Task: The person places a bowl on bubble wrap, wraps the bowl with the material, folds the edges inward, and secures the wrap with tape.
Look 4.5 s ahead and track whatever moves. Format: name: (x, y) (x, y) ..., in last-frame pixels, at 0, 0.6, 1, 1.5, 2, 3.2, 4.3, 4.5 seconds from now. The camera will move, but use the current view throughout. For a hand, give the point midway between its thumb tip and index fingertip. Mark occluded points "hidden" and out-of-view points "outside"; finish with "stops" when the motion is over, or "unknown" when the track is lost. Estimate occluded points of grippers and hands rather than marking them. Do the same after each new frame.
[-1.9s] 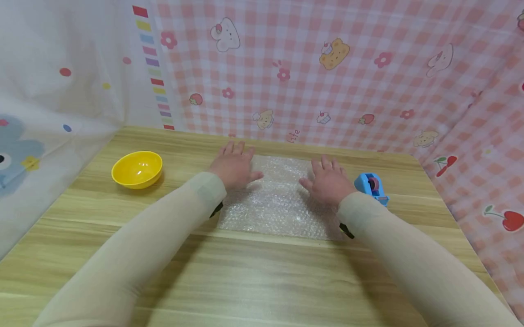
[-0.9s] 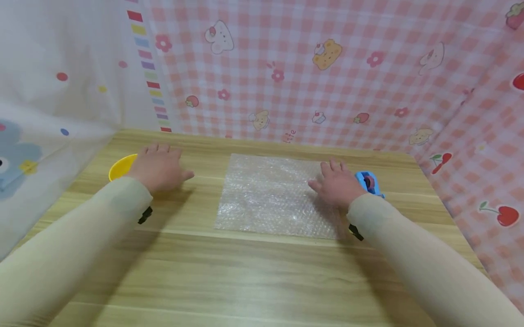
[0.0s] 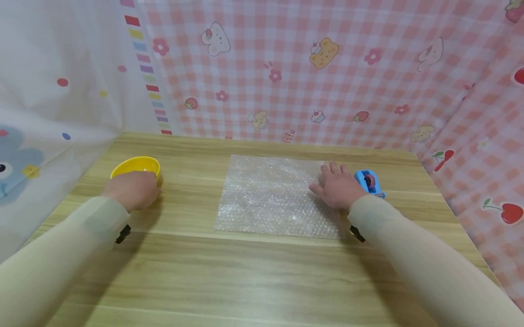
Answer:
yellow plastic bowl: (136, 170) (143, 169) (167, 162) (210, 160) (247, 164) (280, 176) (282, 179) (283, 180)
left hand: (157, 192) (159, 186) (179, 181) (217, 179) (252, 182) (283, 193) (282, 200) (283, 200)

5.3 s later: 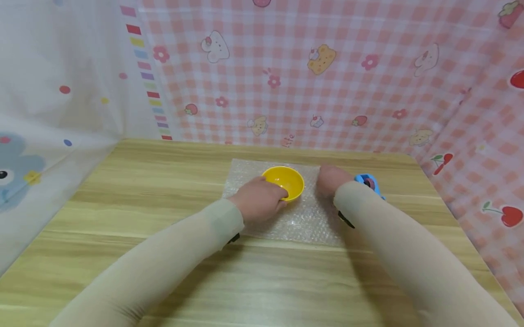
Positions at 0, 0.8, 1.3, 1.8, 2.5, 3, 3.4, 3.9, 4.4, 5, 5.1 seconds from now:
left hand: (283, 202) (282, 201) (282, 201) (283, 201) (283, 201) (275, 188) (273, 186) (273, 185) (274, 184) (264, 182) (260, 180)
right hand: (319, 175) (311, 171) (316, 162) (304, 165) (289, 167) (283, 170) (277, 177) (276, 182) stops

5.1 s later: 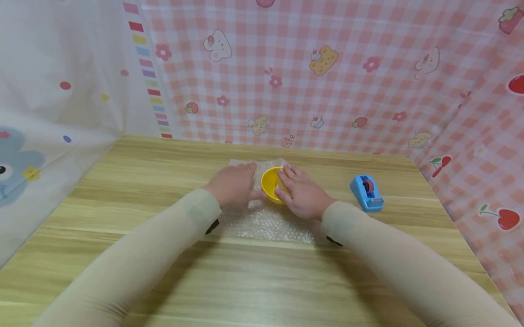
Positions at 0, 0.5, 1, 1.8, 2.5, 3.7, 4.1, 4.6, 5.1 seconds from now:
left hand: (260, 179) (241, 174) (235, 172) (237, 172) (241, 171) (248, 159) (254, 163) (265, 169) (270, 175)

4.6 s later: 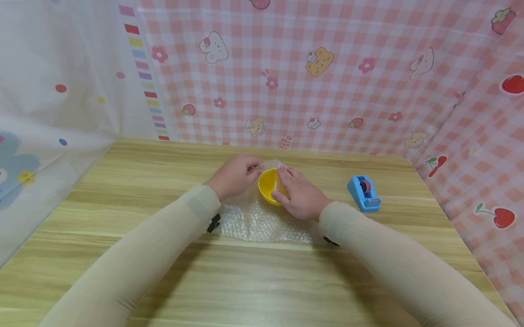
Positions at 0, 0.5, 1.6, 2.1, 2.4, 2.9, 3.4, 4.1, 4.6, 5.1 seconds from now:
left hand: (262, 170) (267, 176) (273, 185) (272, 184) (272, 183) (275, 181) (281, 185) stops

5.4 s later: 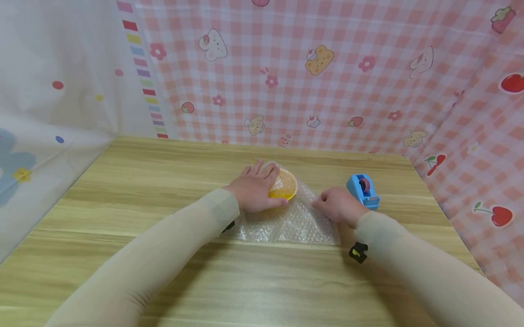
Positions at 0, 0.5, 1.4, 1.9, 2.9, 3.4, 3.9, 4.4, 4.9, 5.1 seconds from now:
right hand: (311, 207) (320, 223) (323, 223) (320, 207) (309, 196) (299, 192) (291, 186) (284, 182) (278, 179) (276, 179)

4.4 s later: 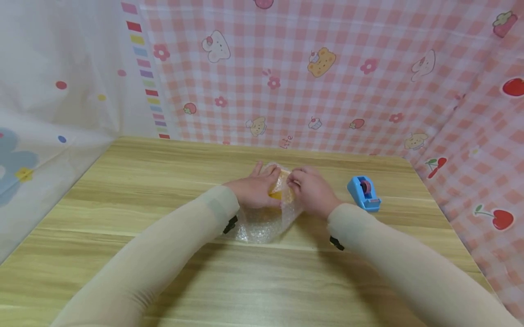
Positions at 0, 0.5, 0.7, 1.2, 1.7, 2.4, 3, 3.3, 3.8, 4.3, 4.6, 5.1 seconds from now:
left hand: (280, 185) (277, 184) (276, 184) (274, 183) (265, 184) (247, 193) (248, 193) (256, 182) (259, 182) (263, 182) (263, 185) (264, 189)
right hand: (286, 183) (279, 180) (278, 180) (276, 171) (274, 172) (273, 173) (269, 170) (269, 170) stops

